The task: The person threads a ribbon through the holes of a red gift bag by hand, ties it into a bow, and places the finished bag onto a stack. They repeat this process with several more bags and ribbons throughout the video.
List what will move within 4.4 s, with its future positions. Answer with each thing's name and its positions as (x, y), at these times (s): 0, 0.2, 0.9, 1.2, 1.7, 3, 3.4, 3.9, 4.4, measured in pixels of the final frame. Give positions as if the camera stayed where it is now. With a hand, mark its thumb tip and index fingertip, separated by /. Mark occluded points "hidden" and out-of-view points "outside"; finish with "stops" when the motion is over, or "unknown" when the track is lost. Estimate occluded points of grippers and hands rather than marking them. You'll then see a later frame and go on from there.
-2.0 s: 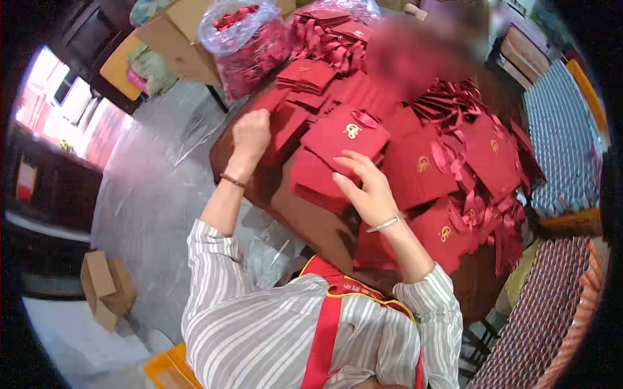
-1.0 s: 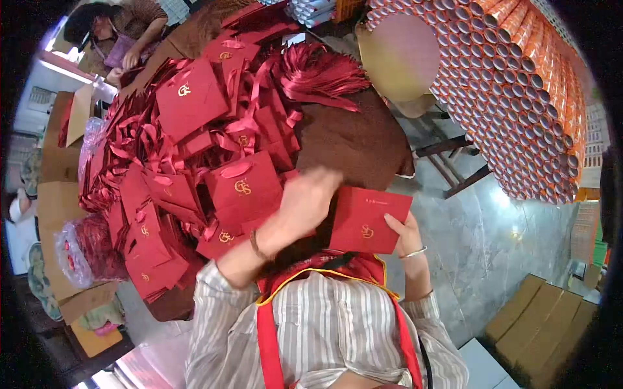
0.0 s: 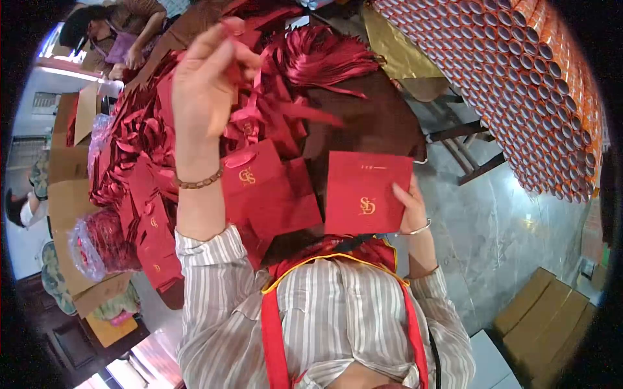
red gift bag with gold logo: (367, 194) (373, 199) (353, 209) (346, 225) (387, 158) (346, 237) (359, 242) (352, 242) (357, 251)
red satin ribbon: (268, 97) (287, 143) (327, 180) (331, 173) (333, 171) (329, 169) (307, 194) (308, 195) (306, 206)
left hand: (224, 45)/(236, 23) (275, 108)/(285, 105) (305, 168)/(319, 172) (307, 178)/(321, 177) (323, 179)/(329, 172) (322, 182)/(334, 180) (292, 173)/(302, 173) (326, 223)/(329, 219) (325, 231)/(330, 225)
right hand: (393, 186)/(395, 164) (401, 192)/(405, 166) (384, 223)/(386, 213) (383, 241)/(378, 244) (404, 192)/(400, 173) (365, 214)/(371, 206) (375, 212)/(395, 217) (364, 216)/(371, 209) (372, 218)/(366, 213)

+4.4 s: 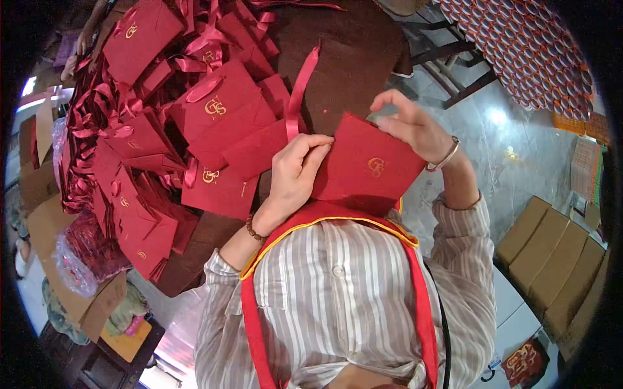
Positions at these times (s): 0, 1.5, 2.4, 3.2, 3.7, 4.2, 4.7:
red gift bag with gold logo: (367, 165) (342, 164) (343, 168) (339, 173) stops
red satin ribbon: (293, 122) (276, 127) (284, 124) (281, 128) stops
left hand: (322, 148)/(326, 141) (300, 154)/(297, 148) (311, 151)/(308, 147) (305, 155)/(299, 152) (309, 154)/(306, 149) stops
right hand: (379, 120)/(368, 117) (342, 122)/(338, 128) (339, 139)/(341, 136) (337, 140)/(335, 144) (334, 139)/(329, 139) (341, 143)/(332, 138) (341, 148)/(325, 135)

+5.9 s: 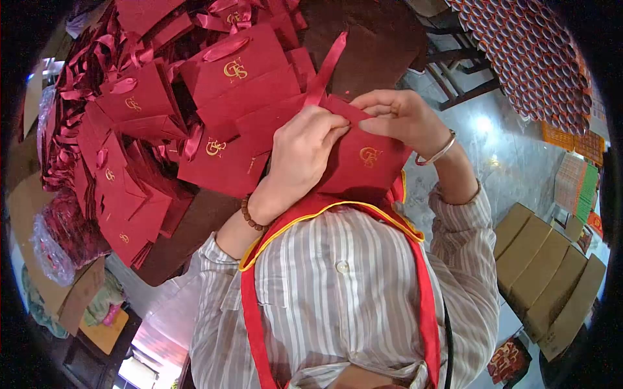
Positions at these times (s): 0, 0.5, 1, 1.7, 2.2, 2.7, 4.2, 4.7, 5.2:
red gift bag with gold logo: (360, 154) (363, 155) (359, 160) (358, 157) (359, 158) (367, 166) (361, 158) (361, 164) (362, 164)
red satin ribbon: (314, 95) (319, 92) (314, 94) (313, 96) (315, 93) (318, 89) (322, 82) (331, 132) (327, 135)
left hand: (341, 128)/(341, 122) (342, 127)/(344, 122) (336, 143)/(336, 138) (332, 132)/(335, 124) (335, 132)/(342, 126) (351, 143)/(359, 136) (346, 119)/(352, 109) (344, 117)/(351, 110) (347, 114)/(351, 115)
right hand: (364, 128)/(351, 111) (367, 126)/(353, 114) (355, 123)/(344, 115) (361, 139)/(351, 128) (359, 140)/(349, 128) (363, 136)/(350, 121) (364, 133)/(351, 115) (378, 138)/(358, 134) (374, 130)/(367, 126)

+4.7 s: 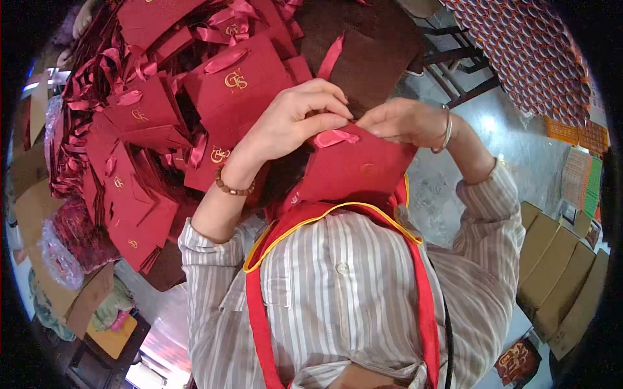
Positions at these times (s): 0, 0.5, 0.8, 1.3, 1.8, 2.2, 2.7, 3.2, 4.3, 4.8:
red gift bag with gold logo: (358, 167) (359, 166) (359, 167) (365, 171) (366, 163) (366, 158) (377, 154) (368, 156) (361, 153) (363, 152)
red satin ribbon: (327, 137) (324, 140) (324, 142) (331, 138) (330, 133) (337, 125) (320, 132) (300, 115) (305, 125) (299, 124)
left hand: (340, 122)/(346, 115) (342, 119)/(346, 120) (339, 119)/(343, 120) (342, 122)/(345, 127) (333, 117)/(333, 121) (332, 121)/(339, 105) (277, 154)/(303, 121) (268, 133)/(277, 119) (353, 154)/(356, 147) (359, 145)/(362, 138)
right hand: (374, 141)/(355, 138) (370, 133)/(362, 129) (368, 130)/(363, 124) (369, 138)/(362, 133) (397, 80)/(395, 58) (398, 148)/(397, 140) (412, 144)/(404, 147) (406, 145)/(400, 146) (389, 135)/(384, 139) (389, 139)/(380, 133)

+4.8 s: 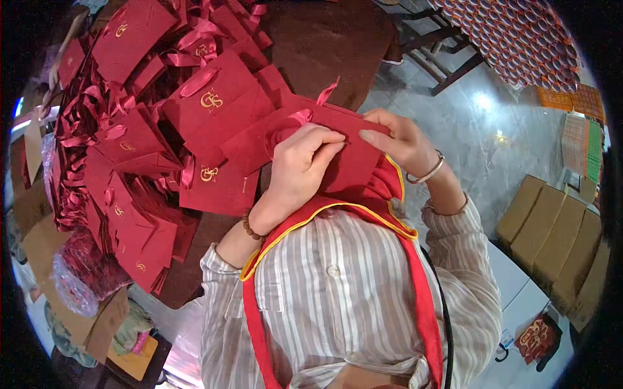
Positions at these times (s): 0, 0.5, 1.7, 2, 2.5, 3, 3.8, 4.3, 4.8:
red gift bag with gold logo: (343, 152) (344, 151) (355, 157) (363, 161) (360, 162) (364, 166) (359, 162) (351, 165) (348, 173)
red satin ribbon: (274, 134) (276, 134) (284, 136) (297, 130) (296, 136) (305, 139) (305, 124) (314, 107) (316, 102)
left hand: (336, 147)/(338, 139) (334, 145)/(333, 135) (346, 151)/(348, 151) (354, 155)/(354, 143) (350, 143)/(353, 131) (361, 148)/(362, 135) (355, 145)/(356, 139) (350, 150)/(349, 143) (349, 143)/(342, 137)
right hand: (366, 135)/(358, 130) (375, 135)/(362, 133) (373, 150)/(368, 137) (372, 150)/(367, 136) (361, 138)/(358, 123) (373, 141)/(375, 133) (371, 139)/(370, 131) (374, 146)/(365, 134) (368, 152)/(359, 138)

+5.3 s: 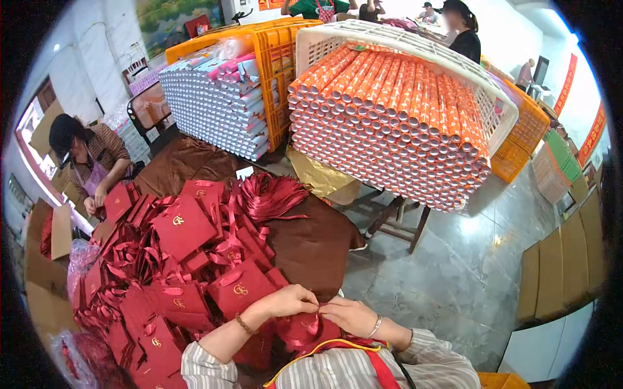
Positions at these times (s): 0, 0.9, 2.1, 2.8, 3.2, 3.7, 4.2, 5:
red gift bag with gold logo: (311, 331) (301, 331) (309, 325) (305, 328) (305, 327) (311, 303) (322, 284) (331, 316)
red satin ribbon: (304, 331) (299, 337) (311, 309) (308, 305) (311, 296) (312, 271) (328, 254) (329, 289)
left hand: (316, 309)/(316, 309) (311, 290)/(308, 291) (292, 279)/(290, 248) (325, 279)/(320, 278) (317, 268)/(317, 263) (294, 304)/(290, 287) (326, 310)/(327, 294) (318, 305)/(318, 300)
right hand: (326, 317)/(321, 312) (322, 328)/(314, 315) (331, 317)/(323, 301) (327, 319)/(316, 307) (326, 317)/(316, 302) (341, 293)/(345, 263) (338, 270)/(316, 270) (340, 300)/(340, 297)

